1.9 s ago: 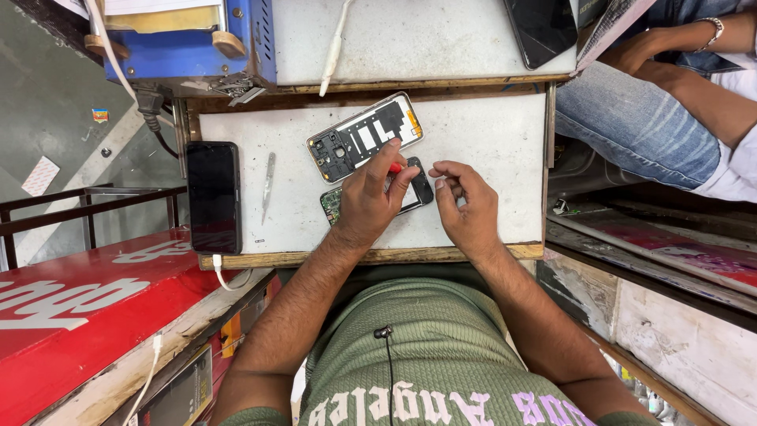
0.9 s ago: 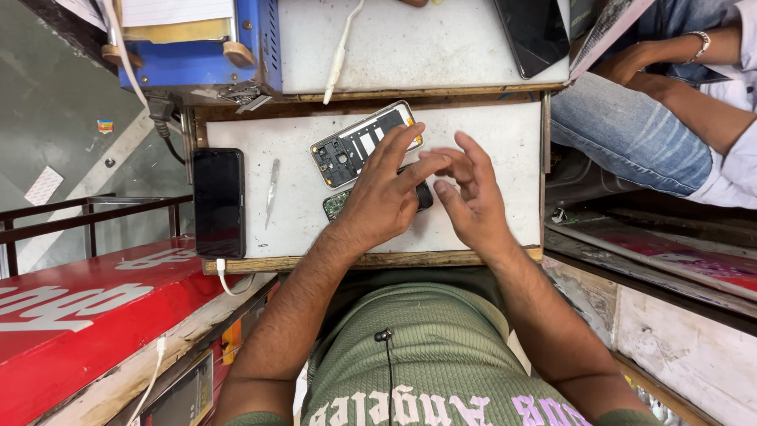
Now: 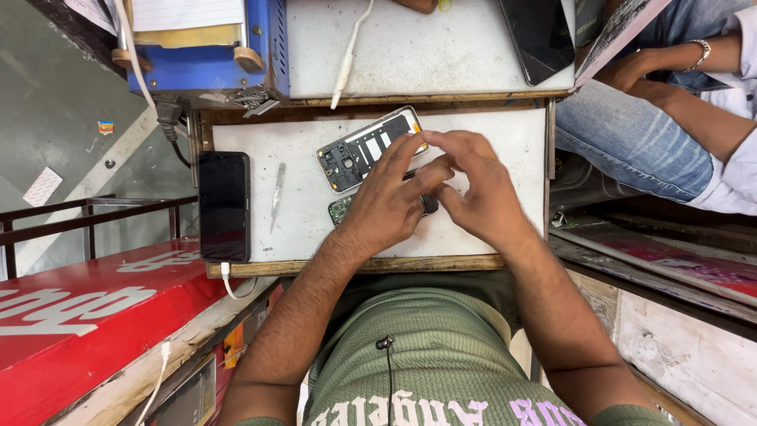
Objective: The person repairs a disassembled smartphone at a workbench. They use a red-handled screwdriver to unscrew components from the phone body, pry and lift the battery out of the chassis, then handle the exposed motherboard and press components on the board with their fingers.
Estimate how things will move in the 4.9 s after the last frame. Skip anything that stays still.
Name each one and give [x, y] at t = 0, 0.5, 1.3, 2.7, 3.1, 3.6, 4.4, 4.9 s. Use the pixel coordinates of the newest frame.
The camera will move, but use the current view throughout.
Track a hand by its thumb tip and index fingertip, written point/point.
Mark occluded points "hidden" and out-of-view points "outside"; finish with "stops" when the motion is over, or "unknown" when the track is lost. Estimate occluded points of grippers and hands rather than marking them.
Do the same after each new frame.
red-handled screwdriver: hidden hidden hidden [365, 142] [364, 157] [385, 170] [399, 185] [404, 188]
left hand: [420, 197]/[449, 169] [417, 199]/[447, 166] [419, 199]/[443, 160] [380, 148]/[350, 109] [379, 161]/[343, 126] [395, 174]/[362, 139] [418, 191]/[400, 163] [420, 194]/[406, 168]
right hand: [439, 188]/[427, 133] [435, 190]/[422, 137] [438, 185]/[436, 133] [446, 178]/[447, 160] [433, 186]/[433, 171] [426, 194]/[430, 186] [432, 190]/[433, 164] [462, 175]/[446, 163]

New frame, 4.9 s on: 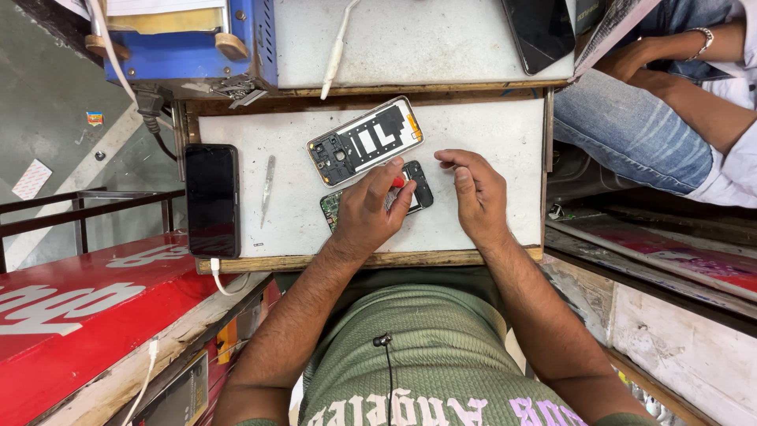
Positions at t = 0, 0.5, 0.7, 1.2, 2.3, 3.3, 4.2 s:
red-handled screwdriver: [399, 181] hidden hidden hidden hidden hidden [475, 111]
left hand: [416, 187]/[400, 161] [425, 195]/[447, 167] [420, 188]/[439, 157] [427, 188]/[445, 158] [423, 184]/[443, 156] [427, 190]/[453, 168] [279, 199]/[269, 180]
right hand: [458, 168]/[442, 156] [460, 167]/[442, 157] [463, 167]/[443, 157] [462, 165]/[444, 160] [452, 162]/[440, 159] [450, 163]/[442, 155] [475, 138]/[486, 105]

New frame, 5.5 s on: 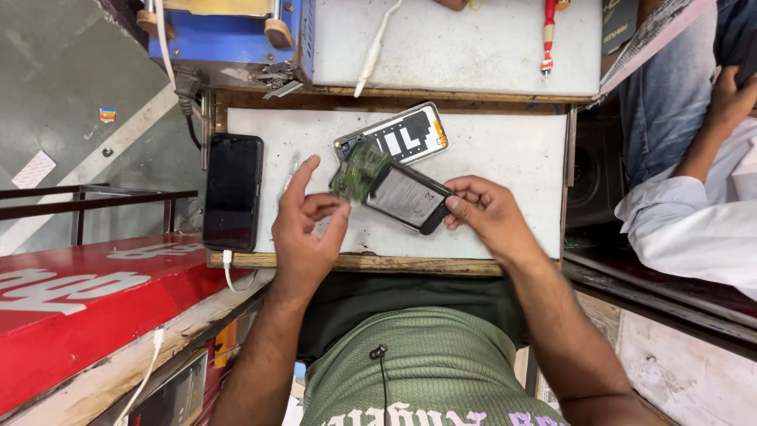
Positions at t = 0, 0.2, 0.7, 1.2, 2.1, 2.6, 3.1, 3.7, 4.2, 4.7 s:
phone body with battery and green motherboard: [393, 189] [409, 162] [433, 167] [435, 170] [437, 166] [439, 166] [445, 162] [441, 155] stops
left hand: [348, 210]/[308, 162] [402, 206]/[370, 157] [414, 207]/[398, 157] [416, 210]/[401, 161] [422, 212]/[401, 156] [425, 215]/[401, 156] [434, 219]/[405, 152] [440, 212]/[416, 168] stops
right hand: [449, 201]/[441, 190] [443, 213]/[441, 201] [458, 201]/[439, 199] [452, 209]/[439, 205] [449, 220]/[441, 194] [450, 222]/[442, 197] [447, 222]/[444, 192] [452, 214]/[447, 185] stops

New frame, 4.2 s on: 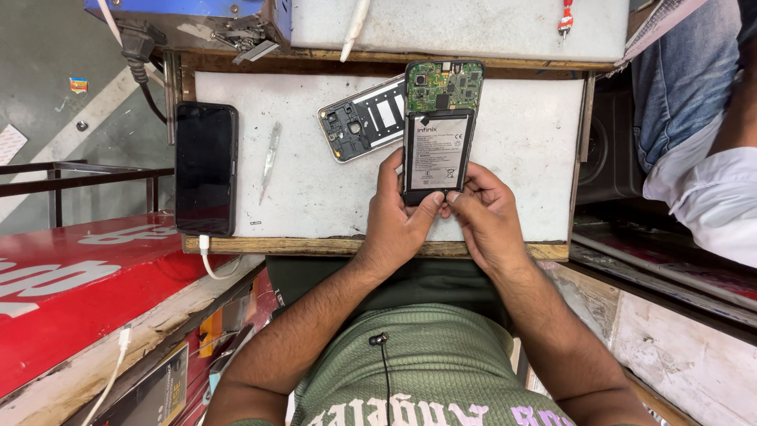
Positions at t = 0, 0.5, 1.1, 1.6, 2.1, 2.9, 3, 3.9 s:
phone body with battery and green motherboard: [440, 134] [440, 133] [439, 134] [439, 132] [441, 158] [427, 171] [427, 172] [422, 165]
left hand: [439, 195]/[414, 149] [439, 195]/[414, 148] [437, 195]/[412, 148] [433, 196]/[411, 149] [409, 204]/[403, 151] [395, 205]/[390, 166] [403, 215]/[396, 168] [385, 193]/[368, 154]
right hand: [453, 195]/[445, 165] [455, 194]/[446, 166] [457, 196]/[445, 166] [456, 196]/[443, 173] [475, 191]/[476, 147] [667, 418]/outside unknown

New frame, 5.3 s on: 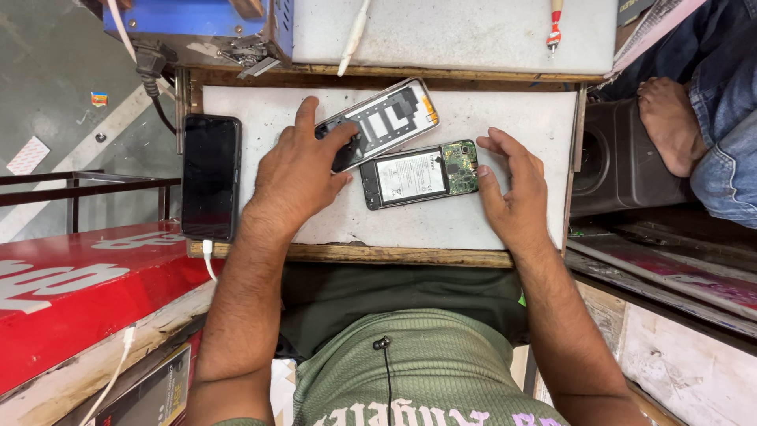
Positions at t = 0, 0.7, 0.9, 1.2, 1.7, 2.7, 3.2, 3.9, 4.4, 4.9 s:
phone body with battery and green motherboard: [419, 174] [419, 174] [419, 174] [419, 174] [419, 174] [411, 188] [406, 187] stops
silver phone back housing: [377, 125] [313, 131] stops
black plastic motherboard cover: [343, 143] [302, 169] [268, 186] [295, 195] [347, 124] [376, 114] stops
left hand: [348, 182]/[349, 130] [336, 185]/[285, 148] [293, 179]/[261, 167] [296, 203]/[276, 175] [368, 184]/[356, 139] [393, 230]/[380, 179] [431, 224]/[429, 178] [436, 219]/[436, 172] stops
right hand: [481, 169]/[492, 132] [478, 173]/[484, 141] [479, 172]/[485, 142] [483, 172]/[486, 144] [497, 177]/[483, 142] [450, 195]/[451, 177] [458, 189]/[455, 164] [475, 182]/[470, 152] [454, 189]/[461, 154] [462, 184]/[466, 158]

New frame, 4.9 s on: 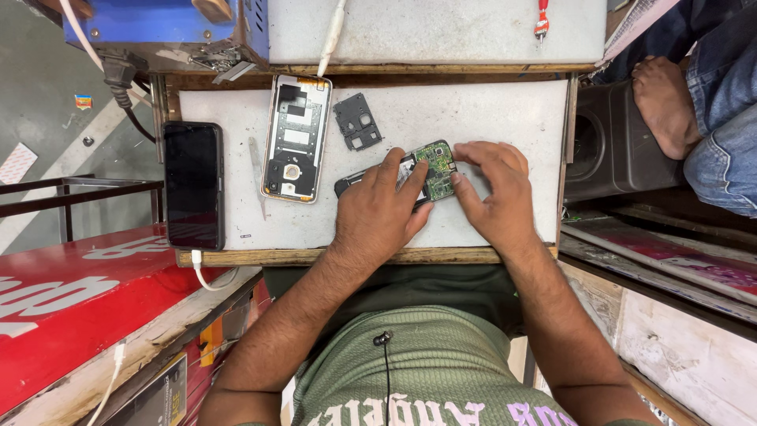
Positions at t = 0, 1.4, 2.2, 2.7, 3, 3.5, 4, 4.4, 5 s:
small thin metal pry tool: hidden [224, 72] [381, 195] [412, 195] [418, 186] [415, 192] [412, 197] [409, 202] [419, 195]
left hand: [427, 213]/[422, 165] [228, 72]/[208, 71] [371, 200]/[369, 182] [409, 197]/[410, 188] [413, 198]/[414, 185] [417, 236]/[410, 223] [425, 275]/[436, 264] [402, 209]/[403, 197] [410, 206]/[413, 196]
right hand: [454, 178]/[458, 151] [430, 202]/[442, 156] [430, 217]/[435, 175] [440, 194]/[434, 166] [440, 190]/[434, 171] [450, 182]/[437, 172] [452, 182]/[441, 167] [436, 194]/[434, 176] [432, 196]/[432, 178]

